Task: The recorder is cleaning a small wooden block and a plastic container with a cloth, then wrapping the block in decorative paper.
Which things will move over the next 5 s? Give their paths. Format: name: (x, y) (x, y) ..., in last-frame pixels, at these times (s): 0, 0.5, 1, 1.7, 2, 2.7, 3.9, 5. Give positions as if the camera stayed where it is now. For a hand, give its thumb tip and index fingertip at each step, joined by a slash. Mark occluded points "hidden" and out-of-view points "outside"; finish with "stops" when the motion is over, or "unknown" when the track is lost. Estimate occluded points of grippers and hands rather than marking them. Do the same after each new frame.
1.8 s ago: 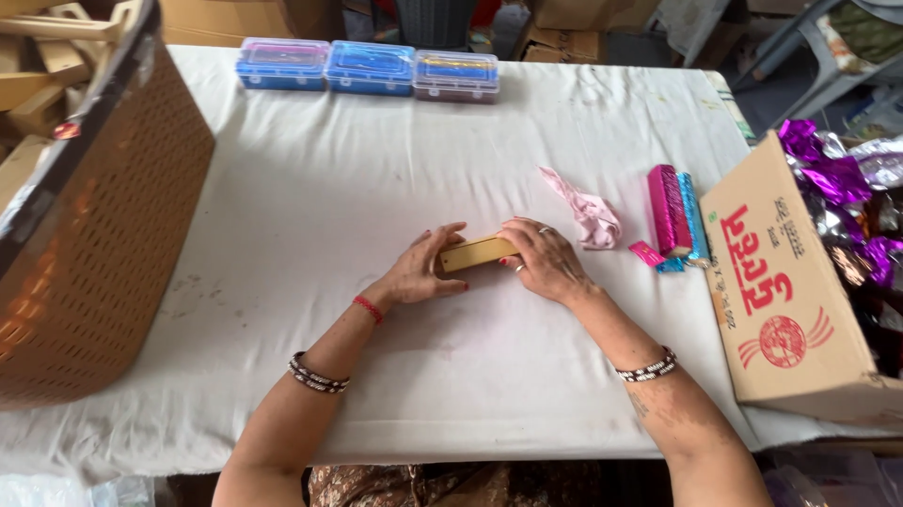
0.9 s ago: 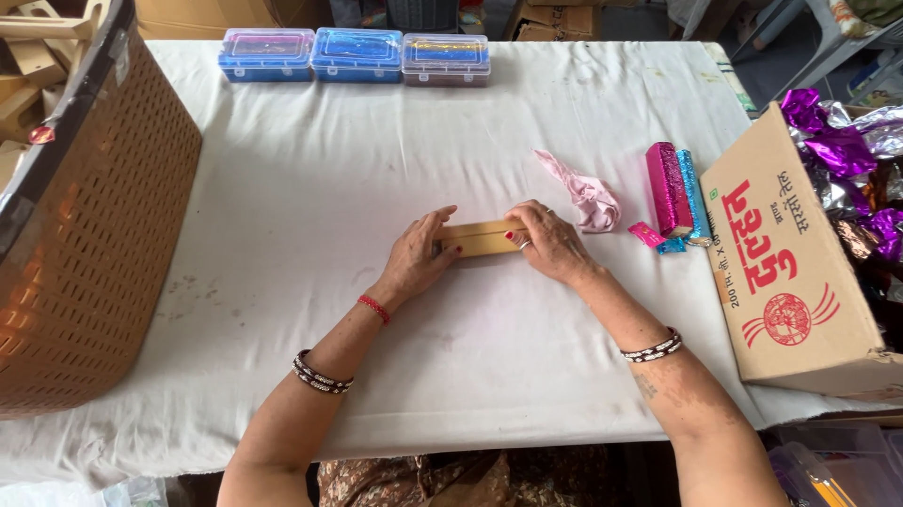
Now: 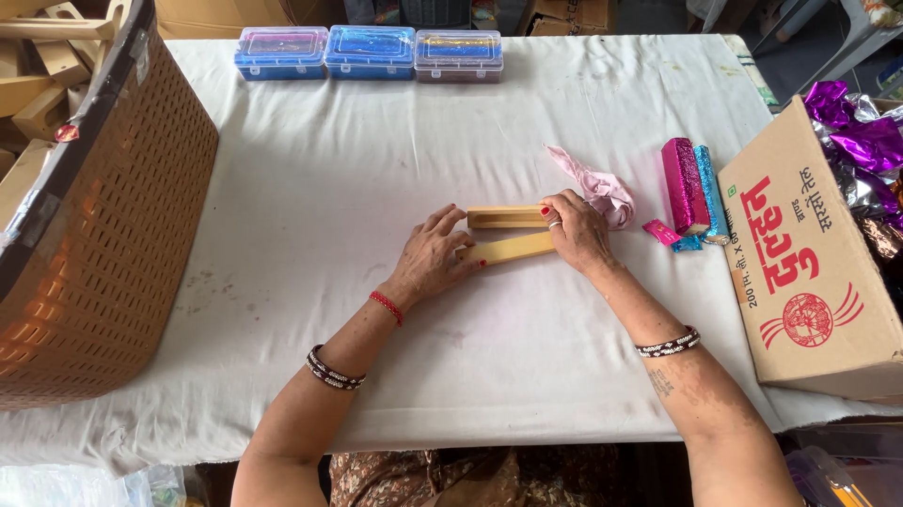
small wooden block (stacked wooden pieces): (509, 234) (503, 240) (502, 247) (500, 237) (500, 225) (506, 231) (491, 225) (484, 222)
pink cloth: (601, 190) (601, 190) (601, 190) (601, 190) (601, 190) (601, 190) (591, 174) (600, 180)
left hand: (481, 262)/(467, 246) (481, 270)/(470, 249) (480, 266)/(467, 241) (474, 257)/(479, 214) (476, 248)/(483, 210) (497, 260)/(490, 246) (467, 249)/(458, 220) (465, 248)/(452, 203)
right hand: (546, 210)/(542, 205) (533, 221)/(530, 216) (512, 254)/(517, 232) (503, 252)/(503, 206) (513, 239)/(506, 206) (468, 313)/(463, 285) (598, 200)/(594, 176) (532, 222)/(541, 196)

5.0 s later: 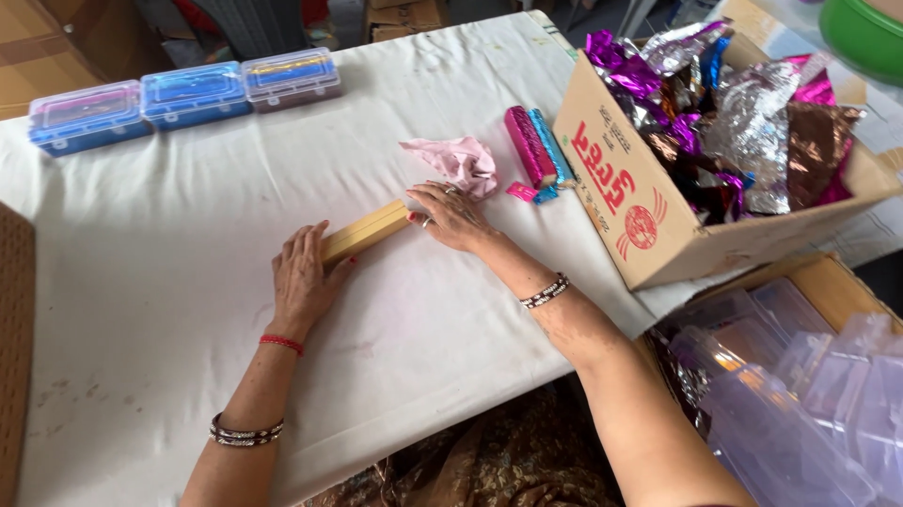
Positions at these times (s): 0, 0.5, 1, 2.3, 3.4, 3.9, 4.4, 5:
small wooden block (stacked wooden pieces): (365, 231) (368, 230) (367, 228) (368, 228) (387, 210) (387, 210) (352, 236) (434, 165)
pink cloth: (460, 162) (460, 162) (460, 162) (460, 162) (460, 162) (479, 153) stops
red and silver foil wrapping sheet: (748, 127) (748, 127) (748, 127) (756, 91) (406, 312) (318, 238) (232, 277) (324, 302)
left hand: (352, 262)/(324, 223) (348, 251)/(323, 219) (343, 245)/(323, 220) (347, 250)/(330, 223) (354, 268)/(344, 245) (255, 227)/(267, 241) (185, 235)/(187, 235) (289, 239)/(282, 233)
right hand: (410, 218)/(411, 191) (414, 209)/(413, 183) (569, 85)/(572, 66) (831, 48)/(839, 31) (333, 240)/(331, 234) (436, 186)/(434, 165) (368, 239)/(355, 198) (440, 184)/(446, 150)

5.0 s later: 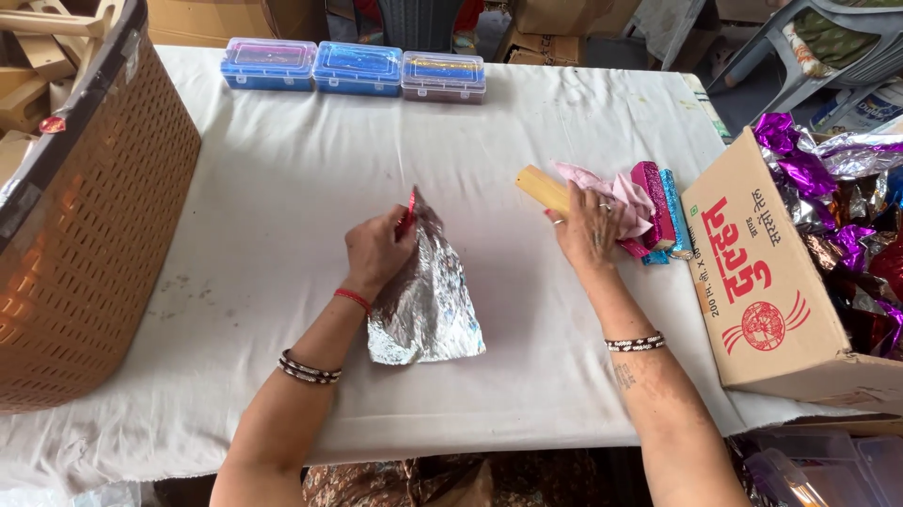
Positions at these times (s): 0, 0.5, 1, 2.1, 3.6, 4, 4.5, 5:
small wooden block (stacked wooden pieces): (556, 196) (560, 199) (560, 199) (557, 194) (465, 268) (468, 272) (474, 272) (476, 267)
red and silver foil wrapping sheet: (423, 289) (444, 275) (466, 261) (465, 253) (460, 242) (466, 237) (478, 241) (476, 243)
left hand: (410, 222)/(406, 214) (432, 229)/(423, 214) (488, 301)/(480, 292) (465, 286)/(437, 225) (448, 238)/(445, 225) (448, 248)/(448, 235) (449, 286)/(443, 265) (450, 312)/(464, 246)
right hand: (556, 215)/(573, 185) (440, 298)/(435, 273) (475, 266)/(470, 227) (563, 210)/(570, 180) (477, 267)/(464, 239) (481, 264)/(466, 244) (493, 251)/(486, 236) (492, 270)/(482, 237)

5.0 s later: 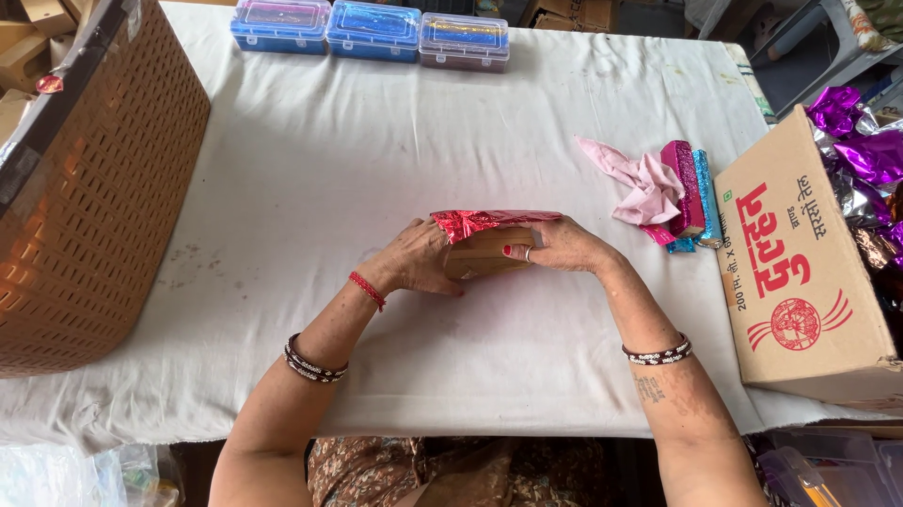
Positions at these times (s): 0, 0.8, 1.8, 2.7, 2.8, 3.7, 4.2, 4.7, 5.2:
small wooden block (stacked wooden pieces): (491, 252) (492, 232) hidden hidden hidden hidden hidden hidden hidden
red and silver foil wrapping sheet: (492, 227) (492, 226) (482, 208) (493, 209) (492, 207) (484, 197) (481, 195) (485, 192) (479, 200)
left hand: (462, 297)/(480, 229) (448, 240)/(442, 235) (445, 212)/(442, 209) (464, 231)/(467, 200) (463, 229)/(466, 200) (454, 220)/(456, 202) (446, 205)/(441, 199) (448, 207)/(452, 201) (446, 221)/(447, 195)
right hand: (508, 255)/(499, 219) (517, 241)/(509, 222) (513, 221)/(509, 210) (514, 207)/(512, 203) (518, 206)/(516, 200) (514, 215)/(509, 200) (515, 207)/(512, 200) (518, 208)/(512, 200) (512, 220)/(511, 195)

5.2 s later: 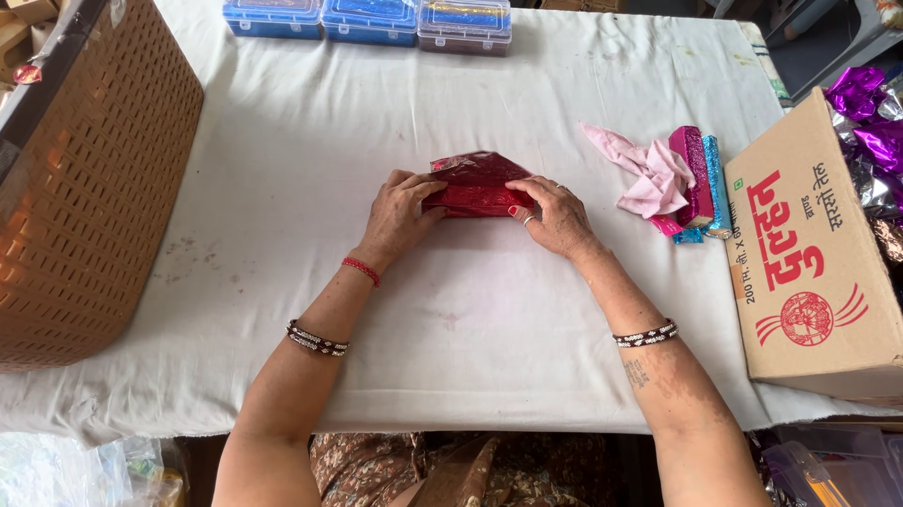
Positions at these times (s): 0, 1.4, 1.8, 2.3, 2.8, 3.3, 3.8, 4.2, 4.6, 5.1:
red and silver foil wrapping sheet: (477, 190) (477, 202) (479, 202) (476, 199) (477, 202) stops
left hand: (443, 212)/(444, 185) (442, 201)/(438, 205) (445, 203)/(447, 195) (440, 201)/(443, 189) (434, 197)/(432, 204) (448, 213)/(439, 197) (434, 191)/(434, 189) (439, 198)/(431, 194) (436, 217)/(429, 190) (437, 205)/(432, 202)

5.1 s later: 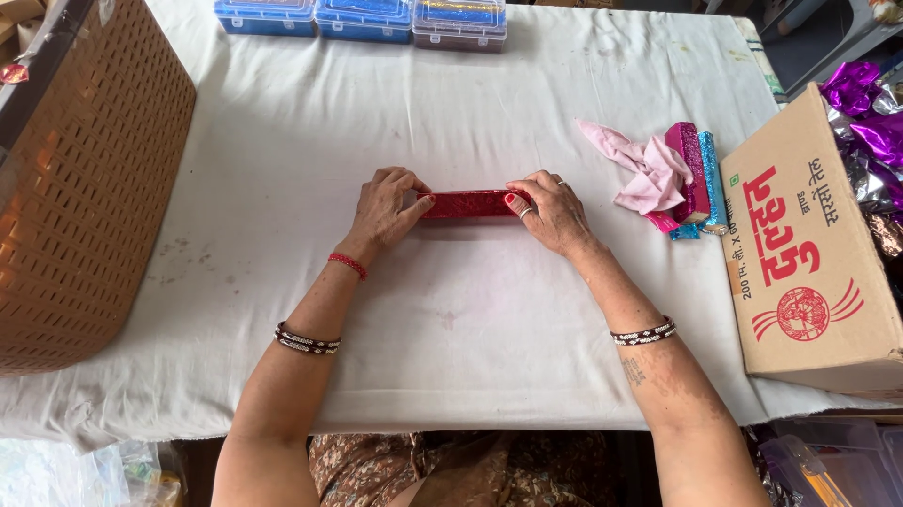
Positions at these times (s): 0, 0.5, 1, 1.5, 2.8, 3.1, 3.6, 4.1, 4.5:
red and silver foil wrapping sheet: (470, 204) (470, 202) (470, 208) (469, 211) (469, 207) (469, 205) (470, 205) (509, 171) (697, 126)
left hand: (432, 204)/(427, 201) (434, 198)/(434, 194) (437, 216)/(437, 198) (438, 206)/(437, 200) (437, 203)/(440, 198) (436, 203)/(445, 195) (438, 222)/(435, 200) (442, 210)/(438, 174) (437, 216)/(440, 194)
right hand: (506, 202)/(509, 191) (520, 199)/(502, 183) (506, 214)/(505, 195) (505, 201)/(501, 190) (504, 210)/(499, 189) (503, 209)/(499, 185) (505, 210)/(499, 183) (536, 191)/(535, 168) (692, 160)/(715, 145)

